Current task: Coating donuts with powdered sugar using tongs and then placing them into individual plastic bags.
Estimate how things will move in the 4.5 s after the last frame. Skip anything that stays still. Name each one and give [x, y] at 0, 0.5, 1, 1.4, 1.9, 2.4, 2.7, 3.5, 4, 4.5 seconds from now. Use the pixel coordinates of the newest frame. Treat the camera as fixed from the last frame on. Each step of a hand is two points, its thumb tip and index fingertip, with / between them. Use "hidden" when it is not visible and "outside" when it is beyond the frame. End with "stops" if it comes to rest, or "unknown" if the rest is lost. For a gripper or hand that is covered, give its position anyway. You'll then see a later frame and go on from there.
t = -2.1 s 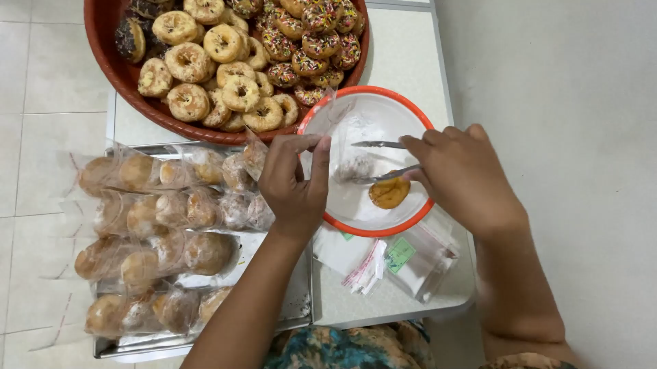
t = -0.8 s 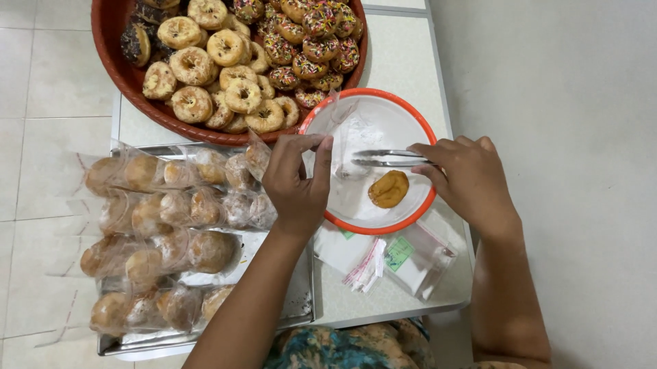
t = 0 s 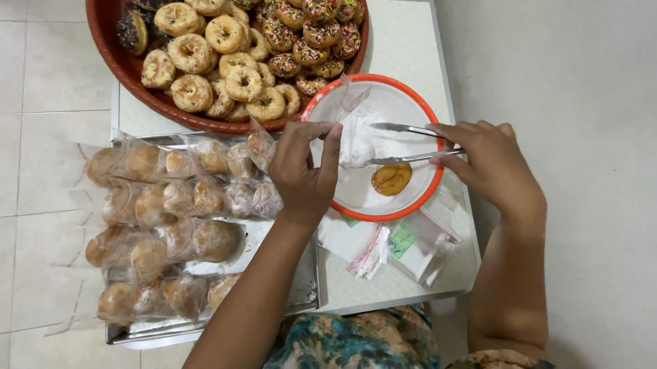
metal tongs: [419, 144] [416, 140] [411, 154] [398, 144] [400, 147] [397, 149] [391, 158] [407, 141] [409, 152] [410, 144]
powdered sugar donut: [358, 154] [374, 140] [352, 155] [352, 154] [360, 157] [363, 155] [359, 166] [366, 144] [380, 161] [374, 150]
right hand: [437, 158]/[431, 129] [435, 153]/[435, 133] [421, 170]/[419, 141] [405, 152]/[409, 139] [414, 142]/[406, 142] [414, 143]/[407, 147] [411, 154]/[400, 158] [421, 146]/[415, 136] [424, 157]/[416, 143] [432, 149]/[426, 138]

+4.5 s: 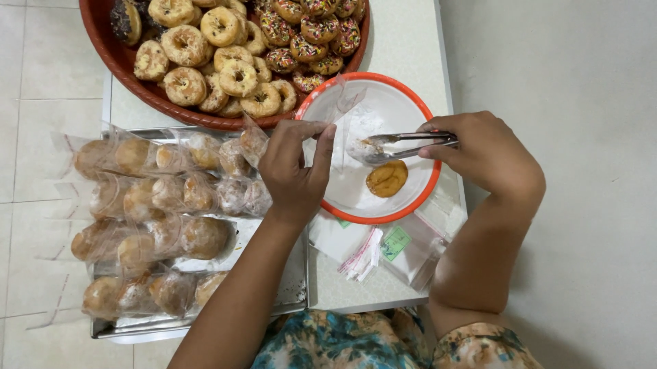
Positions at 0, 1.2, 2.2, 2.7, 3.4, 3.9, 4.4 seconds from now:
metal tongs: [407, 145] [392, 130] [387, 124] [392, 151] [406, 145] [380, 174] [408, 136]
powdered sugar donut: [368, 150] [365, 138] [355, 130] [349, 163] [358, 150] stops
right hand: [429, 151]/[423, 139] [407, 135]/[406, 127] [393, 134]/[391, 115] [402, 159]/[399, 143] [424, 153]/[422, 137] [391, 174]/[382, 168] [429, 139]/[418, 132]

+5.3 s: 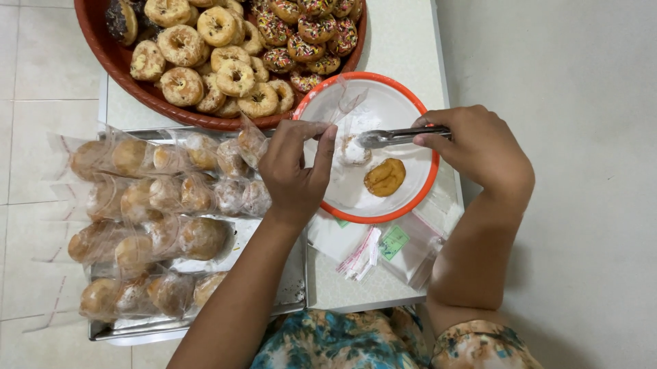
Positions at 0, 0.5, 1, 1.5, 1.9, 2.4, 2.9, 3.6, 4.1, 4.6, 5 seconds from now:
metal tongs: [404, 135] [402, 125] [403, 137] [399, 137] [396, 137] [408, 126] [408, 135] [403, 144] [393, 154] [405, 141] [410, 132]
powdered sugar donut: [355, 151] [355, 151] [355, 151] [355, 151] [355, 151] [355, 151] [355, 151] [358, 151] [361, 157] [370, 149] [362, 155]
right hand: [425, 136]/[417, 132] [422, 129]/[416, 121] [425, 136]/[416, 131] [419, 135]/[409, 134] [414, 135]/[405, 136] [432, 130]/[423, 127] [430, 135]/[420, 132] [417, 154]/[410, 133] [410, 154]/[406, 148] [431, 136]/[434, 151] [434, 125]/[439, 152]

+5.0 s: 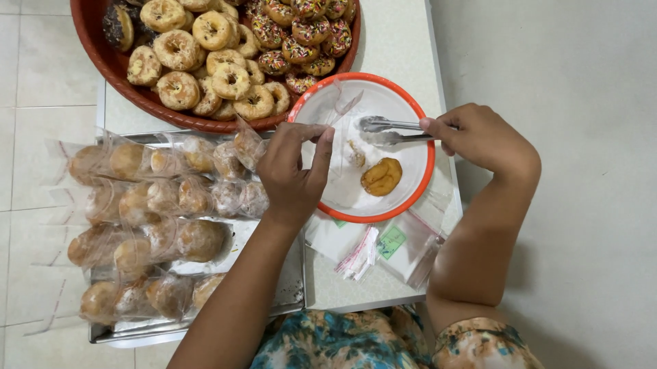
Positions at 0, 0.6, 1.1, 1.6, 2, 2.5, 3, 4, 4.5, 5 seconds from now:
metal tongs: [404, 131] [395, 153] [378, 142] [383, 143] [397, 117] [385, 128] [398, 119] [449, 103] [473, 122] [465, 122]
powdered sugar donut: [355, 154] [340, 162] [339, 165] [337, 166] [352, 120] [342, 134] [355, 124] [382, 97] [394, 113] [387, 117]
clear plastic bag: [340, 117] [339, 116] [339, 116] [339, 116] [339, 118] [340, 117] [345, 118] [350, 128] [351, 127] [357, 134]
left hand: [329, 130]/[325, 133] [328, 129]/[325, 132] [328, 129]/[324, 133] [328, 129]/[324, 133] [328, 129]/[324, 133] [329, 129]/[326, 134] [333, 127]/[331, 127] [332, 130]/[332, 124] [333, 131]/[332, 124] [343, 137]/[341, 131]
right hand: [429, 123]/[434, 150] [407, 157]/[407, 144] [392, 136]/[393, 140] [404, 136]/[396, 139] [417, 123]/[409, 108] [401, 131]/[392, 114] [419, 124]/[411, 111] [474, 111]/[466, 97] [510, 116]/[494, 118] [498, 111]/[480, 114]

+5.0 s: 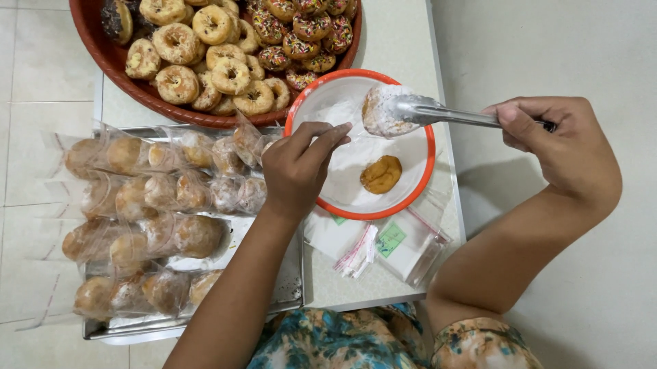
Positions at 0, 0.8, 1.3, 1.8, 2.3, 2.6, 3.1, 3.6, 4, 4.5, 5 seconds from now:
metal tongs: [467, 118] [461, 130] [446, 134] [456, 136] [444, 141] [441, 137] [451, 137] [423, 127] [410, 130] [400, 137] [400, 137]
powdered sugar donut: [390, 111] [384, 131] [374, 138] [377, 140] [373, 150] [370, 143] [363, 141] [349, 127] [350, 130] [349, 132] [366, 154]
clear plastic bag: [359, 128] [374, 127] [372, 133] [371, 138] [372, 149] [369, 144] [365, 142] [356, 126] [358, 128] [357, 128] [365, 145]
left hand: [345, 131]/[344, 125] [335, 132]/[352, 134] [336, 136]/[358, 138] [338, 128]/[339, 109] [344, 131]/[341, 134] [355, 139]/[344, 130] [370, 155]/[349, 133] [350, 132]/[327, 128] [349, 135]/[324, 132] [346, 133]/[319, 139] [353, 135]/[346, 122]
right hand: [501, 106]/[483, 110] [490, 120]/[473, 128] [471, 128]/[454, 129] [479, 133]/[463, 125] [469, 144]/[453, 129] [466, 140]/[451, 123] [479, 143]/[460, 124] [437, 134]/[430, 120] [428, 135]/[424, 111] [378, 140]/[381, 127] [384, 134]/[388, 131]

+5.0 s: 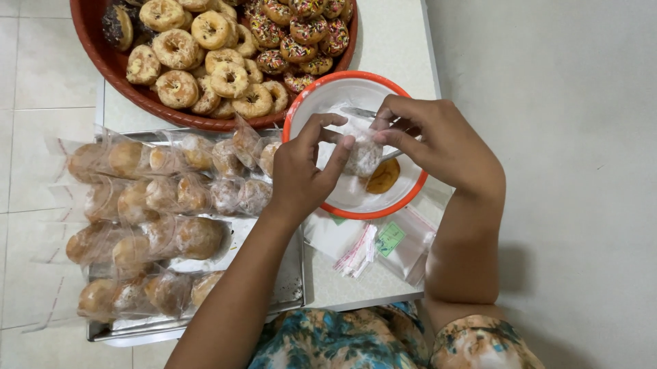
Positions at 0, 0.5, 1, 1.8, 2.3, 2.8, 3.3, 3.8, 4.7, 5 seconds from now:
powdered sugar donut: [360, 156] [358, 161] [353, 166] [359, 150] [351, 153] [351, 151] [250, 140] [272, 218] [269, 212] [272, 212]
clear plastic bag: [359, 148] [358, 153] [355, 160] [360, 143] [355, 148] [357, 147] [245, 135] [270, 211] stops
left hand: [347, 138]/[341, 125] [349, 139]/[347, 141] [349, 140]/[346, 143] [368, 161]/[344, 117] [368, 164]/[345, 156] [365, 157]/[345, 137] [270, 131]/[232, 128] [285, 217]/[255, 210] [231, 224]/[228, 200] [237, 219]/[233, 209]
right hand: [378, 136]/[382, 134] [374, 144]/[373, 143] [377, 143]/[379, 143] [378, 137]/[373, 137] [362, 155]/[371, 129] [410, 76]/[407, 93] [430, 86]/[440, 64] [295, 206]/[257, 187] [281, 204]/[273, 206] [285, 200]/[269, 205]

